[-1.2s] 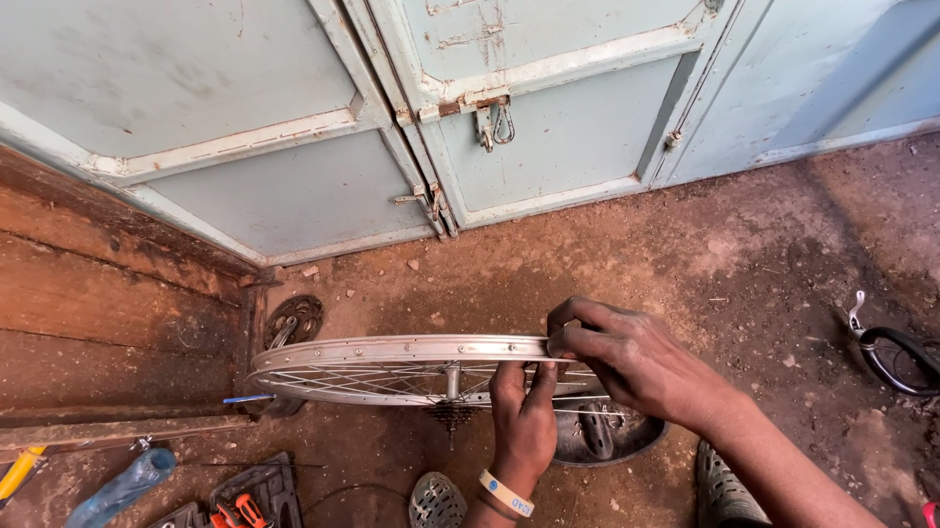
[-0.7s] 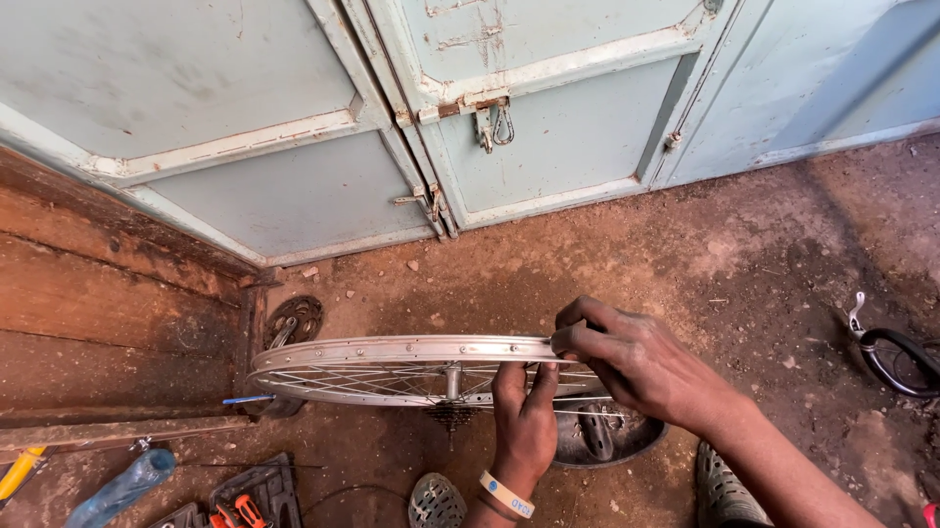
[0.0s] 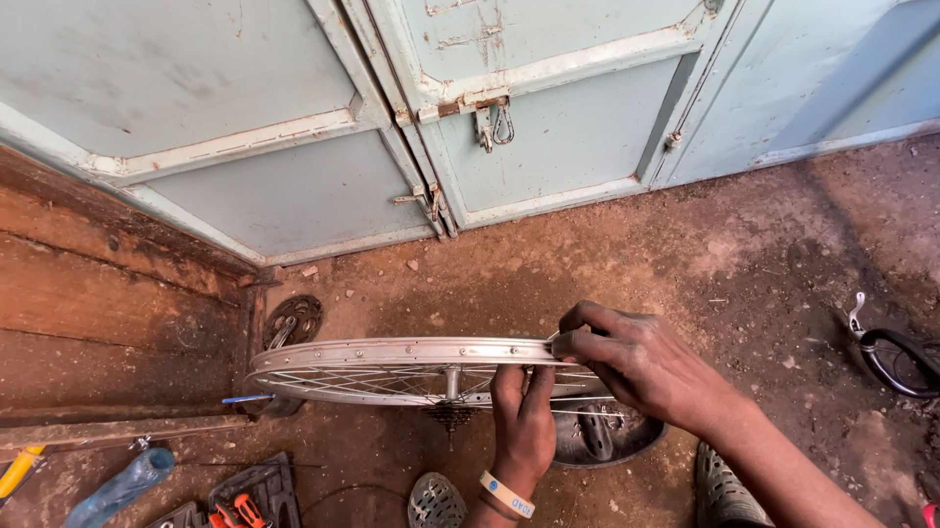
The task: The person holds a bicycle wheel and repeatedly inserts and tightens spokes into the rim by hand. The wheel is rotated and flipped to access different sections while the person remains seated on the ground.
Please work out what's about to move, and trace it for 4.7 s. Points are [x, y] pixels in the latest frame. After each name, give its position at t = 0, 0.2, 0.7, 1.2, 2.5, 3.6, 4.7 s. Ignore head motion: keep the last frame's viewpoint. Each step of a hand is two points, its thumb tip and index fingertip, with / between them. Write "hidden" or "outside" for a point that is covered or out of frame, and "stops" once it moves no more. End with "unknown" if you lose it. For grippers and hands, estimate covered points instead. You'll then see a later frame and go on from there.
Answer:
left hand: [550, 355]/[561, 365] [556, 361]/[561, 368] [557, 362]/[551, 388] [558, 361]/[542, 393] [557, 361]/[552, 391] [561, 360]/[566, 361] [550, 363]/[529, 390]
right hand: [574, 355]/[559, 348] [584, 351]/[562, 352] [583, 356]/[569, 350] [587, 352]/[567, 350] [589, 355]/[571, 347] [572, 351]/[585, 342] [582, 351]/[564, 346]

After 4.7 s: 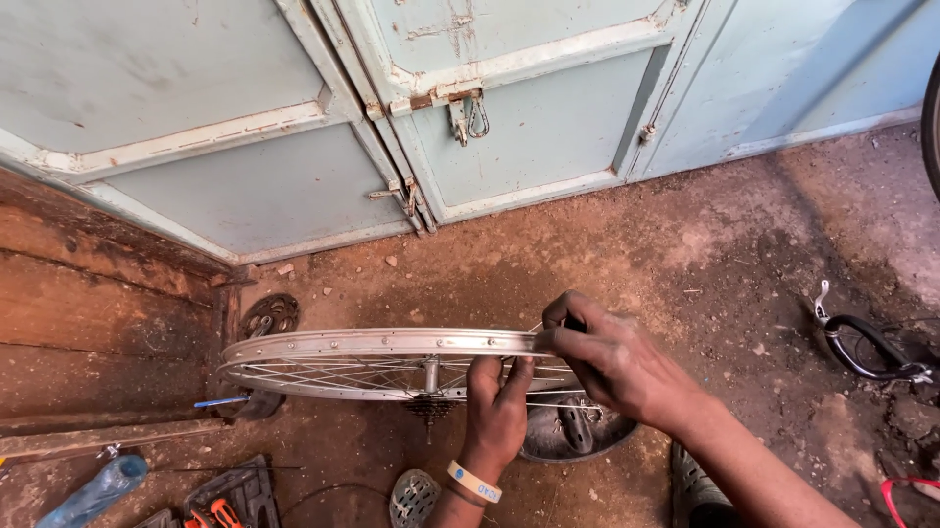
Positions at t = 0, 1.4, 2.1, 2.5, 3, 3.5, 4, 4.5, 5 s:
left hand: [527, 357]/[506, 385] [531, 352]/[538, 339] [527, 352]/[538, 342] [526, 349]/[541, 334] [526, 349]/[539, 342] [528, 348]/[542, 331] [524, 349]/[539, 340] [511, 348]/[526, 363] [521, 353]/[528, 340]
right hand: [556, 345]/[538, 341] [551, 346]/[534, 340] [549, 347]/[535, 341] [549, 345]/[527, 337] [544, 344]/[531, 337] [554, 355]/[531, 341] [544, 349]/[533, 338] [535, 344]/[529, 344] [537, 336]/[534, 347]

